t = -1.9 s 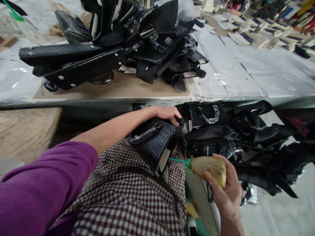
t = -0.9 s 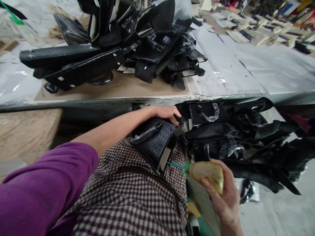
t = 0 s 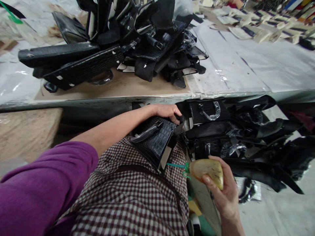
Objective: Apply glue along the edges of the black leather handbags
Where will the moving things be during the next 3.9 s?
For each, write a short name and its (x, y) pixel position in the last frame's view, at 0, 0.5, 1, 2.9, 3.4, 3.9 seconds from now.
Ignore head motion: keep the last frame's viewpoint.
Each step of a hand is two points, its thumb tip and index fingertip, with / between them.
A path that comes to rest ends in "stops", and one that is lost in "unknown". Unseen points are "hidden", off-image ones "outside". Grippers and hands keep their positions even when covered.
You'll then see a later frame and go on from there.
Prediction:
yellow glue bottle with green nozzle: (205, 171) (204, 172) (225, 182) hidden hidden (204, 168)
small black crocodile-pattern handbag: (157, 142) (157, 141) (155, 140) (154, 149) stops
left hand: (180, 126)/(180, 126) (179, 126)/(180, 126) (174, 117)/(179, 121) (158, 135)/(161, 144) (160, 136)/(163, 143) (160, 138)/(164, 144)
right hand: (204, 173)/(211, 160) (202, 175)/(209, 160) (229, 185)/(229, 170) unknown

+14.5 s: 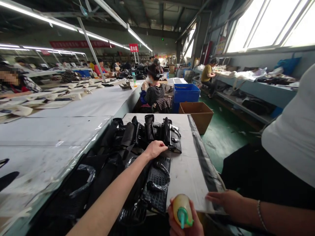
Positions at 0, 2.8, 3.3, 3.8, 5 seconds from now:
yellow glue bottle with green nozzle: (182, 210) hidden hidden outside hidden

